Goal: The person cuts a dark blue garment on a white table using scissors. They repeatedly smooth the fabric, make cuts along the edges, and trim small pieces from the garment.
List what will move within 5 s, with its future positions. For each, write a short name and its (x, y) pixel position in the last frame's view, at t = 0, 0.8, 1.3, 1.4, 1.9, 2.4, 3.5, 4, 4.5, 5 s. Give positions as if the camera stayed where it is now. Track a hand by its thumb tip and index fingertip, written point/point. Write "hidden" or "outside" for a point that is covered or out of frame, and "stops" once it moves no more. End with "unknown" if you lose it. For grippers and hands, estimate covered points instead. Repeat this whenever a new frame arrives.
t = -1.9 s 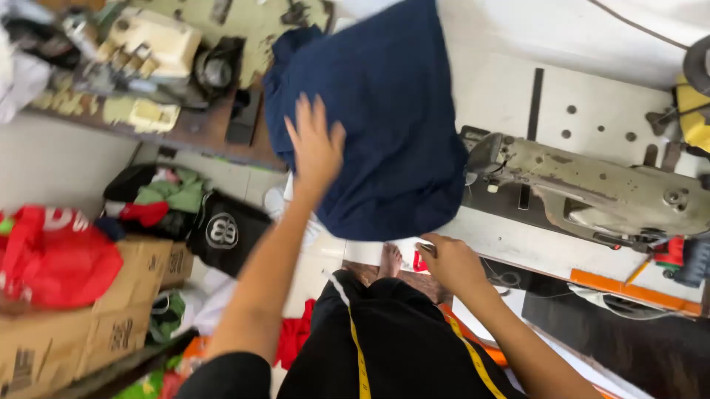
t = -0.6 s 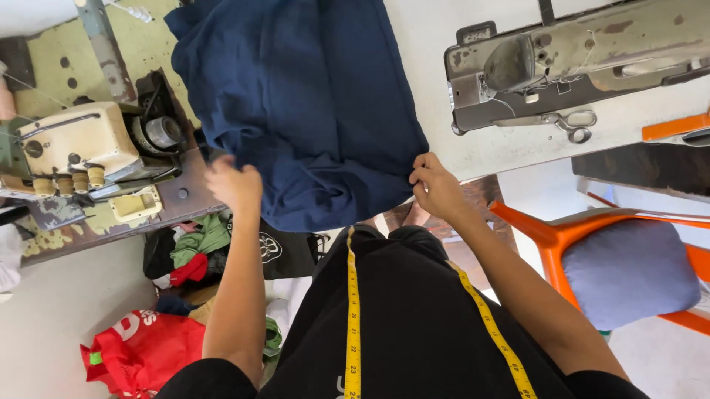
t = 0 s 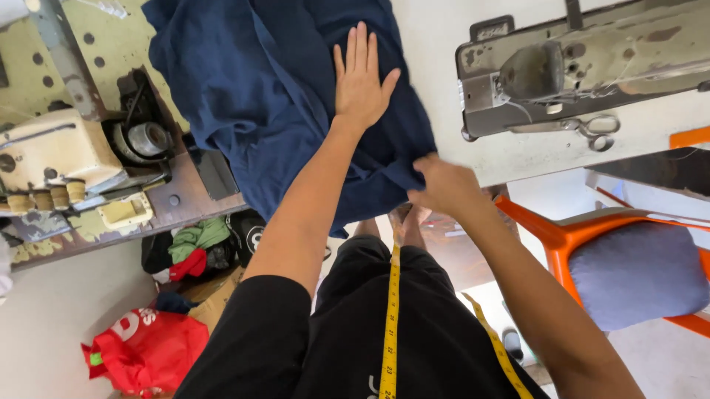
dark blue garment: (294, 105) (302, 104) (280, 103) (279, 105) (287, 123) (295, 134) (297, 142) (294, 128) (289, 108) (304, 142)
metal scissors: (577, 126) (577, 126) (577, 126) (577, 126) (577, 126) (577, 126) (577, 126) (577, 126) (577, 126) (550, 135)
left hand: (398, 69)/(371, 34) (377, 40)/(350, 7) (362, 72)/(334, 47) (374, 82)/(357, 56) (392, 175)/(388, 171) (403, 135)/(390, 108) (398, 193)/(392, 177) (371, 215)/(379, 215) (407, 163)/(397, 124) (420, 164)/(397, 119)
right hand: (412, 192)/(416, 169) (432, 201)/(425, 186) (422, 186)/(440, 151) (455, 191)/(466, 160) (431, 172)/(417, 158) (431, 188)/(425, 192) (420, 159)/(417, 140) (340, 105)/(334, 64) (512, 180)/(519, 152) (564, 165)/(565, 147)

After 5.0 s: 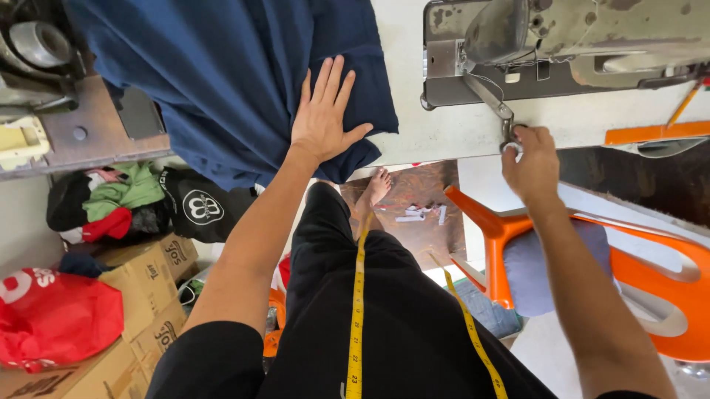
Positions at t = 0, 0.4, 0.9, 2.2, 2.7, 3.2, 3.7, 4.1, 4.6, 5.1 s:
dark blue garment: (244, 78) (242, 76) (242, 77) (242, 72) (241, 68) (237, 69) (231, 71) (229, 70) (229, 70) (224, 65)
metal scissors: (504, 114) (462, 161) (392, 173) (387, 163) (383, 144) (380, 147) (377, 142) (369, 128) (367, 118) (368, 114)
left hand: (373, 124)/(353, 70) (372, 134)/(351, 69) (372, 140)/(352, 80) (370, 148)/(355, 85) (365, 100)/(350, 49) (364, 106)/(342, 50) (362, 115)/(342, 60) (360, 131)/(343, 72) (360, 134)/(344, 77) (358, 135)/(343, 85)
right hand: (512, 147)/(515, 130) (462, 193)/(455, 196) (379, 205)/(393, 215) (373, 194)/(390, 205) (365, 175)/(385, 191) (364, 178)/(385, 195) (360, 171)/(382, 187) (349, 158)/(373, 174) (347, 146)/(369, 166) (349, 145)/(367, 160)

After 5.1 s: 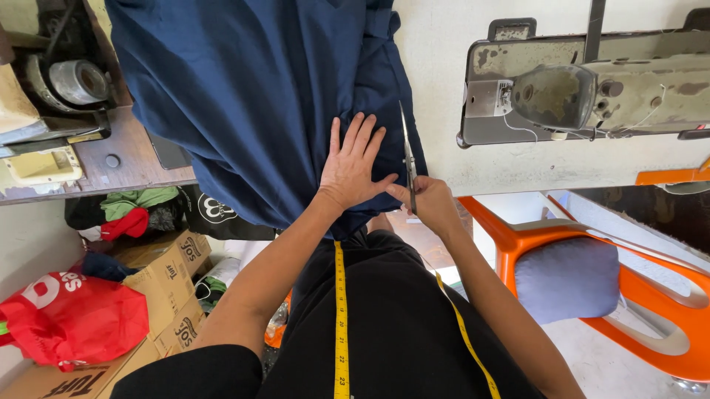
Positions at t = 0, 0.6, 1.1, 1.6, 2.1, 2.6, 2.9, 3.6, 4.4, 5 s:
dark blue garment: (266, 105) (266, 105) (268, 111) (268, 110) (276, 98) (274, 91) (281, 70) (275, 58) (287, 66) (286, 115)
metal scissors: (409, 161) (409, 163) (408, 171) (418, 177) (543, 161) (566, 151) (566, 151) (566, 151) (566, 151) (566, 167)
left hand: (395, 174)/(384, 127) (394, 178)/(383, 134) (393, 182)/(383, 140) (393, 185)/(383, 145) (292, 61)/(294, 61) (327, 71)/(336, 59) outside outside (387, 110)/(376, 65) (398, 160)/(389, 111)
right hand: (388, 188)/(404, 202) (390, 189)/(409, 203) (389, 199)/(409, 214) (398, 209)/(414, 220) (523, 179)/(526, 183) (332, 122)/(345, 84) (342, 188)/(338, 150) (388, 49)/(430, 15) (553, 167)/(585, 142) (553, 186)/(559, 177)

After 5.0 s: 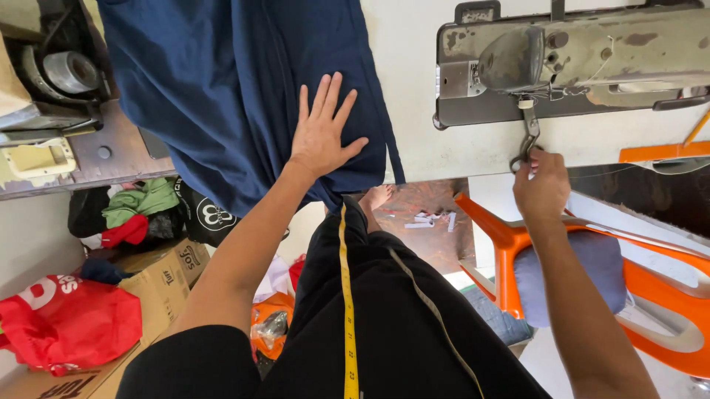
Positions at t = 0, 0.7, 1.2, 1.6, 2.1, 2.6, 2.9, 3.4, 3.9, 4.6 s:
dark blue garment: (255, 94) (246, 96) (246, 89) (244, 87) (244, 82) (244, 82) (237, 72) (236, 64) (235, 66) (236, 60)
metal scissors: (529, 135) (397, 197) (387, 183) (377, 158) (376, 155) (369, 138) (361, 117) (353, 92) (351, 69) (337, 36)
left hand: (367, 138)/(355, 90) (363, 160)/(351, 96) stops
right hand: (527, 163)/(532, 154) (400, 230)/(411, 239) (390, 217)/(401, 230) (369, 196)/(384, 206) (367, 190)/(386, 206) (361, 175)/(381, 192) (356, 154)/(375, 172) (346, 133)/(366, 154) (345, 113)/(367, 135) (342, 89)/(361, 110)

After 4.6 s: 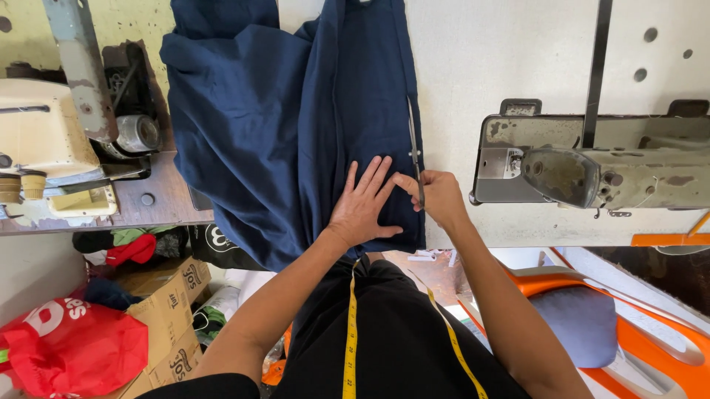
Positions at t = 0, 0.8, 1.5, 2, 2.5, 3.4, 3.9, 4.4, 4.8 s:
metal scissors: (415, 153) (410, 122) (419, 184) (419, 157) (421, 141) (417, 123) (415, 105) (416, 93) (439, 194)
left hand: (400, 232)/(399, 174) (400, 232)/(399, 174) (405, 131)/(412, 110) (411, 103)/(412, 67) (407, 101)/(410, 64) (409, 100)/(399, 49) (409, 101)/(400, 48) (409, 103)/(400, 49) (405, 108)/(403, 60)
right hand: (398, 176)/(413, 197) (390, 144)/(410, 166) (395, 205)/(413, 225) (398, 178)/(425, 198) (399, 162)/(416, 183) (397, 147)/(421, 169) (394, 129)/(419, 150) (395, 118)/(426, 142) (412, 211)/(427, 229)

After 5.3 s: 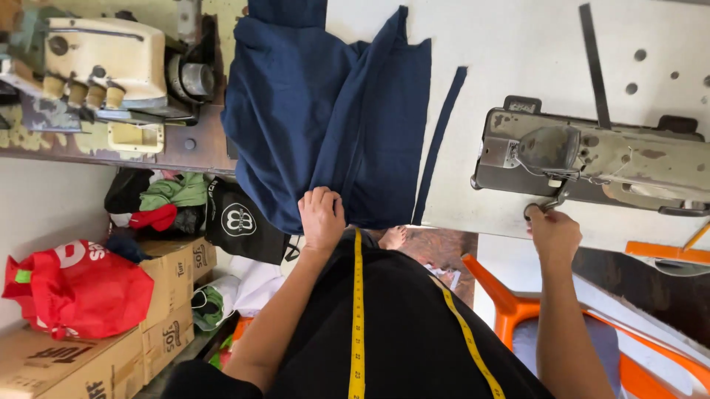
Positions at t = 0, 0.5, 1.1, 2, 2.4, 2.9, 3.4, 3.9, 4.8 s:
dark blue garment: (324, 122) (327, 135) (286, 174) (348, 100) (364, 81) (381, 93) (359, 104) (357, 110) (341, 133)
metal scissors: (555, 197) (563, 195) (563, 195) (563, 195) (563, 195) (563, 195) (563, 195) (563, 195) (499, 252)
narrow blue fabric strip: (437, 144) (421, 219) (374, 286) hidden hidden hidden hidden hidden hidden
left hand: (340, 200)/(337, 201) (321, 197)/(319, 192) (177, 255)/(175, 236) (417, 102)/(409, 67) (471, 98)/(485, 68) (487, 77)/(492, 38) (424, 101)/(417, 63) (426, 184)/(429, 165) (430, 208)/(430, 209)
right hand: (533, 213)/(544, 215) (415, 236)/(430, 243) (332, 197)/(317, 189) (439, 189)/(443, 191) (378, 145)/(392, 126) (439, 191)/(472, 178) (415, 184)/(446, 157) (527, 209)/(559, 195) (491, 272)/(489, 268)

